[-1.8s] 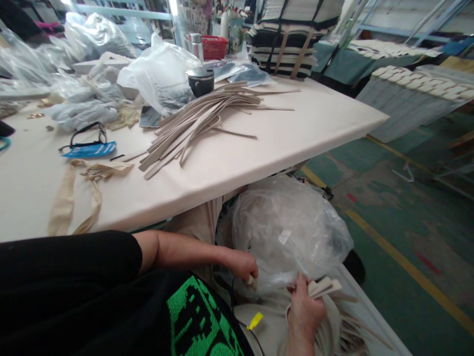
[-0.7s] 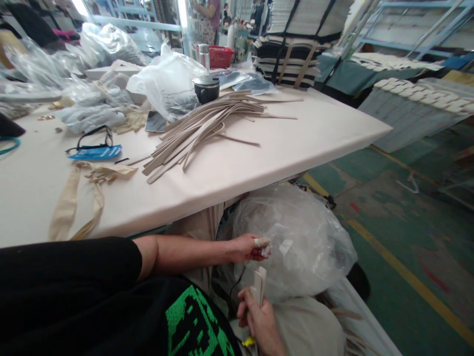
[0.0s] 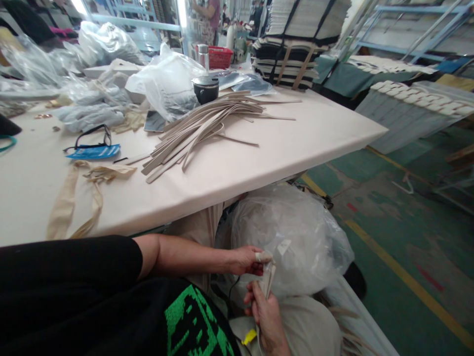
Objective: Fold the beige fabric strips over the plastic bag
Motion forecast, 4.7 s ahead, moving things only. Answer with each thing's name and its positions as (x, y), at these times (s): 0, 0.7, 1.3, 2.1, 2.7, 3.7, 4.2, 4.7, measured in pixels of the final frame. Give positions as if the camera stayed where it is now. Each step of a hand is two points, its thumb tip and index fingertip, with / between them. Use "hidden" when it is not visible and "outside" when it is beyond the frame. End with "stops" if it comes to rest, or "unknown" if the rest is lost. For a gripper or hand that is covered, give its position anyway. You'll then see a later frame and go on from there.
bundle of beige fabric strips: (267, 281) (276, 281) (277, 282) (277, 284) (273, 283) (268, 282) stops

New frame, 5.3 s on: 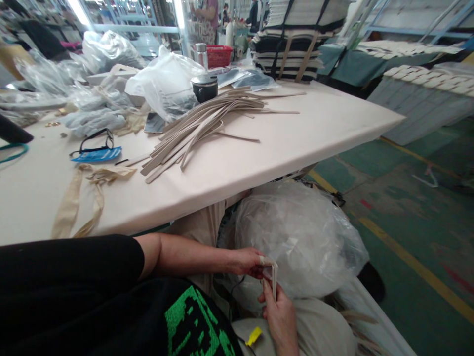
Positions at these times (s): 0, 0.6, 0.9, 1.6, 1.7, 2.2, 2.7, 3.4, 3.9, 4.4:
bundle of beige fabric strips: (273, 282) (274, 282) (275, 282) (275, 281) (275, 281) (275, 281) (274, 282) (287, 286) stops
right hand: (266, 282)/(261, 286) (266, 280)/(262, 285) (268, 281)/(261, 288) (267, 280)/(262, 286) (267, 280)/(262, 286) (267, 280)/(262, 286) (267, 280)/(261, 288) (278, 279)/(271, 284) (278, 280)/(272, 284) (274, 280)/(269, 288)

